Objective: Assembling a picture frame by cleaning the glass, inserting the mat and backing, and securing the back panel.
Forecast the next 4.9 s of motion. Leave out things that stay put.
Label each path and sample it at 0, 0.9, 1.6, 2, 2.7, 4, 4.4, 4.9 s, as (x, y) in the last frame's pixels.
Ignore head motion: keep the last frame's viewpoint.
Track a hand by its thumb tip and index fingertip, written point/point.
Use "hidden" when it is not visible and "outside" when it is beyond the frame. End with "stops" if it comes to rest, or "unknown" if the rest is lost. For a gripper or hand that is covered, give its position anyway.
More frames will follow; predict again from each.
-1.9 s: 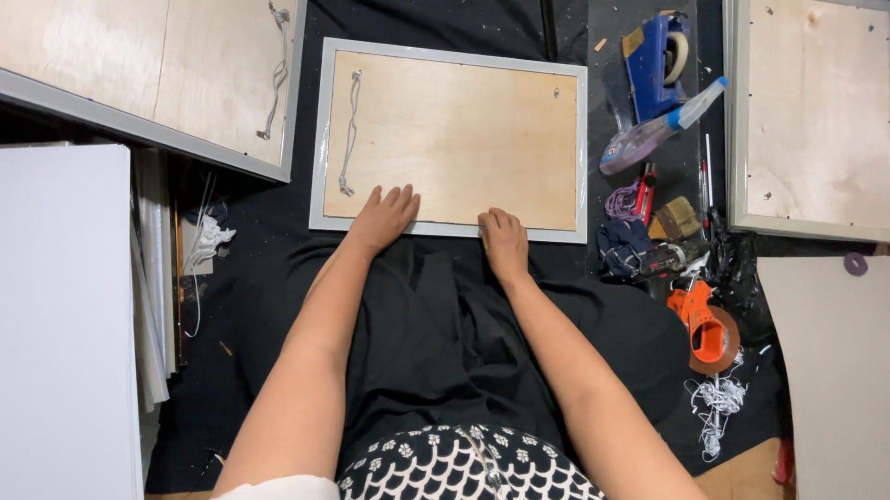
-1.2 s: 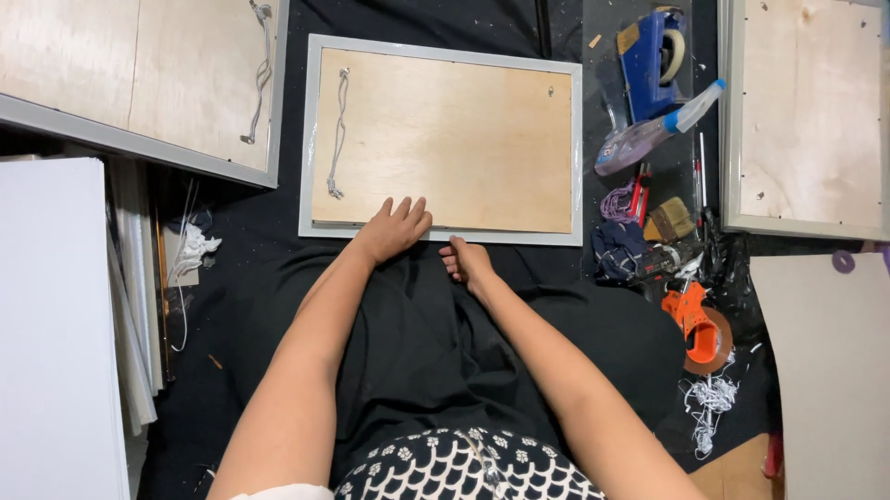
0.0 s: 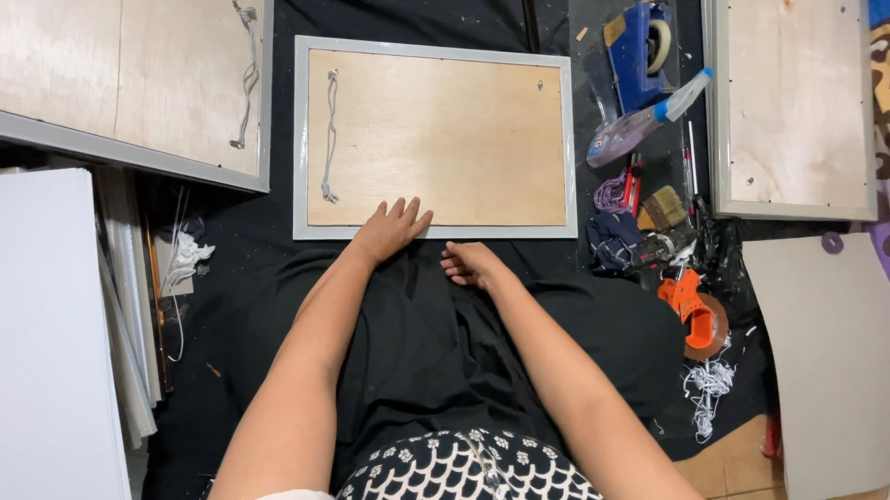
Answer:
red-handled paintbrush: (659, 211) (659, 211) (659, 211) (659, 211) (665, 196) (739, 212) (719, 201) (521, 228)
dark blue cloth: (613, 239) (613, 239) (613, 239) (613, 239) (613, 239) (646, 193) (627, 197) (627, 197)
left hand: (411, 229)/(430, 212) (360, 229)/(338, 198) (339, 206)/(307, 193) (334, 193)/(307, 170) (435, 260)/(438, 211) (436, 257)/(437, 209) (434, 260)/(435, 211) (436, 262)/(424, 211)
right hand: (447, 245)/(442, 257) (509, 231)/(514, 202) (525, 217)/(543, 193) (571, 180)/(569, 180) (635, 208)/(633, 201) (714, 179)/(712, 168) (676, 180)/(686, 170) (464, 219)/(470, 212)

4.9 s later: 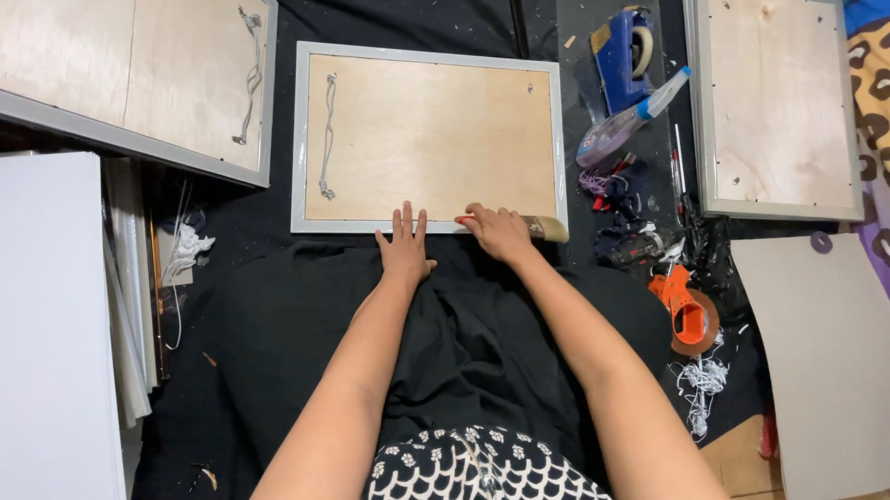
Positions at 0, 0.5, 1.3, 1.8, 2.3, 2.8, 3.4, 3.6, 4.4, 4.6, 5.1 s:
red-handled paintbrush: (517, 225) (499, 224) (499, 225) (497, 220) (493, 204) (592, 218) (589, 221) (590, 224) (592, 227) (593, 219) (590, 207)
left hand: (435, 263)/(423, 212) (432, 264)/(423, 213) (433, 266)/(424, 216) (435, 266)/(426, 216) (435, 266)/(425, 216) (435, 265)/(426, 214) (435, 265)/(426, 214) (436, 265)/(426, 214) (435, 266)/(427, 214) (435, 266)/(427, 214) (427, 233)/(408, 200)
right hand: (462, 218)/(468, 212) (443, 231)/(453, 219) (439, 220)/(454, 221) (440, 219)/(455, 220) (441, 213)/(446, 210) (533, 212)/(550, 211) (529, 222)/(544, 220) (530, 220)/(546, 221) (530, 219)/(546, 222) (526, 216)/(542, 219) (527, 210)/(541, 209)

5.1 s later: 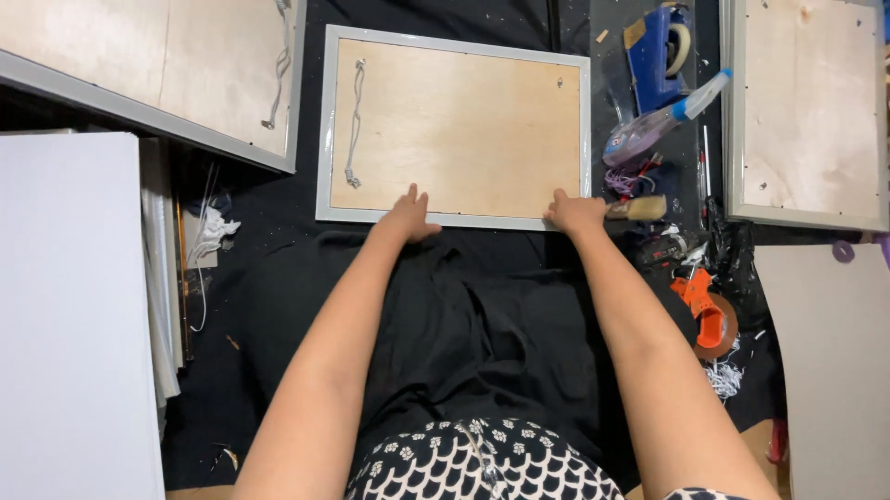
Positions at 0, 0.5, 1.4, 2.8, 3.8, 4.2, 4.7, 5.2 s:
red-handled paintbrush: (609, 210) (432, 214) (433, 216) (402, 175) (404, 194) (412, 149) (402, 85) (401, 87)
left hand: (443, 229)/(424, 194) (356, 250)/(352, 208) (349, 238)/(356, 209) (345, 213)/(335, 180) (342, 212)/(325, 184) (368, 188)/(335, 153) (391, 206)/(353, 152) (390, 204)/(353, 153)
right hand: (544, 209)/(558, 208) (374, 223)/(389, 213) (369, 213)/(388, 215) (349, 182)/(354, 178) (364, 192)/(362, 186) (351, 138)/(359, 139) (348, 91)/(355, 86) (362, 93)/(361, 93)

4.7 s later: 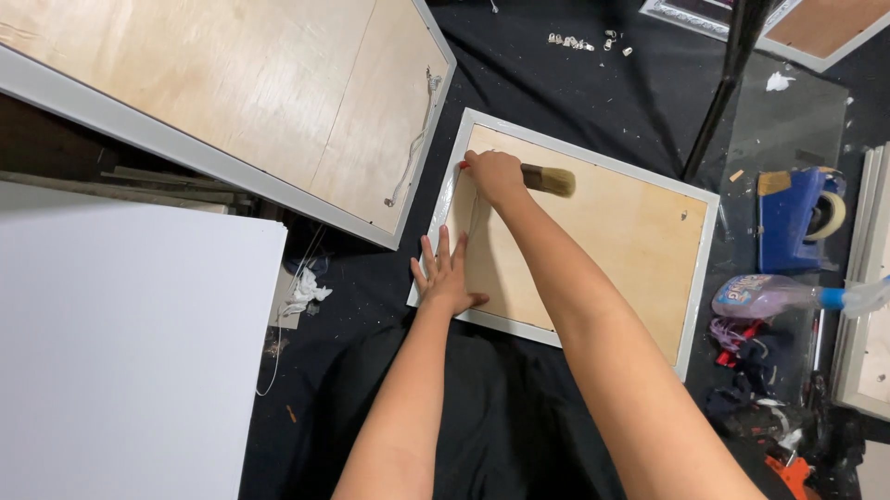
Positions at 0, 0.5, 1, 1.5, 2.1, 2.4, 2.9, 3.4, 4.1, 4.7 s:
red-handled paintbrush: (523, 175) (518, 173) (523, 192) (516, 185) (542, 180) (551, 160) (550, 153) (548, 175) (644, 247) (646, 200)
left hand: (487, 300)/(462, 235) (485, 297)/(461, 235) (484, 297)/(459, 232) (484, 296)/(459, 232) (484, 298)/(458, 234) (485, 297)/(458, 233) (485, 296)/(459, 232) (486, 297)/(460, 233) (501, 295)/(497, 237) (554, 308)/(558, 246)
right hand: (468, 169)/(474, 163) (478, 170)/(475, 168) (472, 176)/(475, 172) (477, 175)/(474, 168) (492, 152)/(498, 150) (502, 131)/(509, 136) (498, 136)/(503, 130) (503, 150)/(511, 146) (603, 213)/(609, 216) (601, 170)/(604, 170)

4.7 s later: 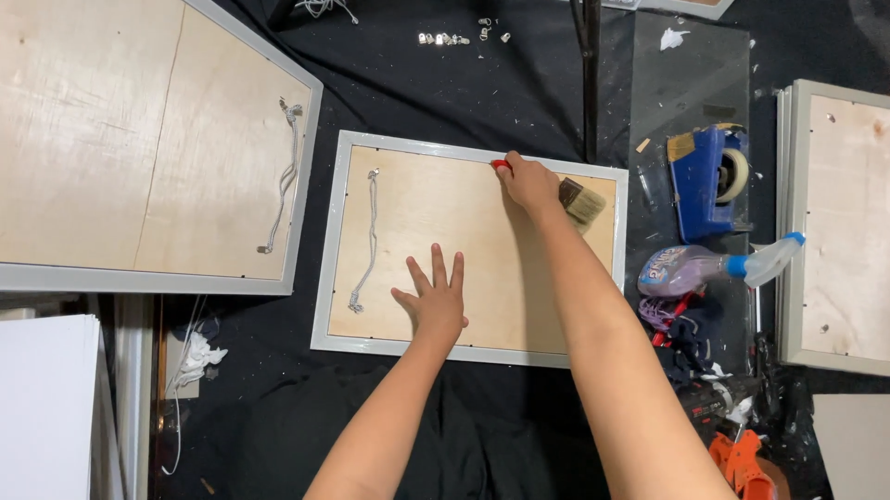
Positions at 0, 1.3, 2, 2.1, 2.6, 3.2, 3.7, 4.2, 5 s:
red-handled paintbrush: (553, 187) (630, 220) (651, 212) (650, 206) (632, 236) (617, 278) (614, 273) (611, 258) (631, 359)
right hand: (500, 165)/(508, 164) (579, 178)/(590, 181) (595, 183)/(602, 181) (595, 184)/(602, 181) (601, 191)/(610, 197) (620, 228)/(610, 243) (617, 223)/(620, 233) (611, 226)/(616, 231) (634, 304)/(626, 315)

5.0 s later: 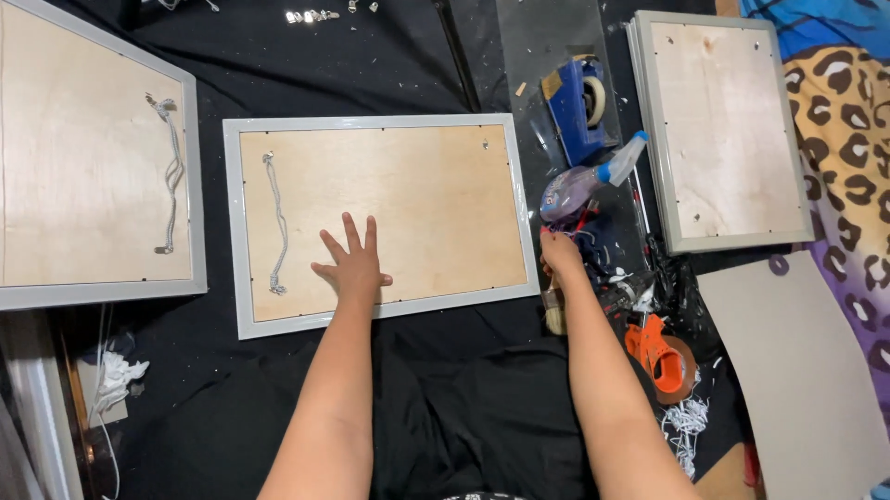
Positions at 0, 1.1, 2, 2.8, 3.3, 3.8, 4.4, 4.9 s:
red-handled paintbrush: (552, 285) (527, 292) (535, 286) (557, 289) (536, 279) (526, 288) (554, 270) (628, 303)
left hand: (388, 284)/(369, 221) (389, 285)/(369, 223) (392, 287)/(372, 226) (389, 285)/(369, 223) (390, 285)/(370, 223) (390, 285)/(369, 224) (387, 287)/(369, 225) (351, 297)/(325, 260)
right hand: (544, 235)/(541, 247) (519, 250)/(529, 255) (520, 244)/(522, 254) (527, 252)/(536, 256) (518, 249)/(525, 253) (518, 250)/(525, 254) (546, 247)/(546, 233) (571, 250)/(585, 230)

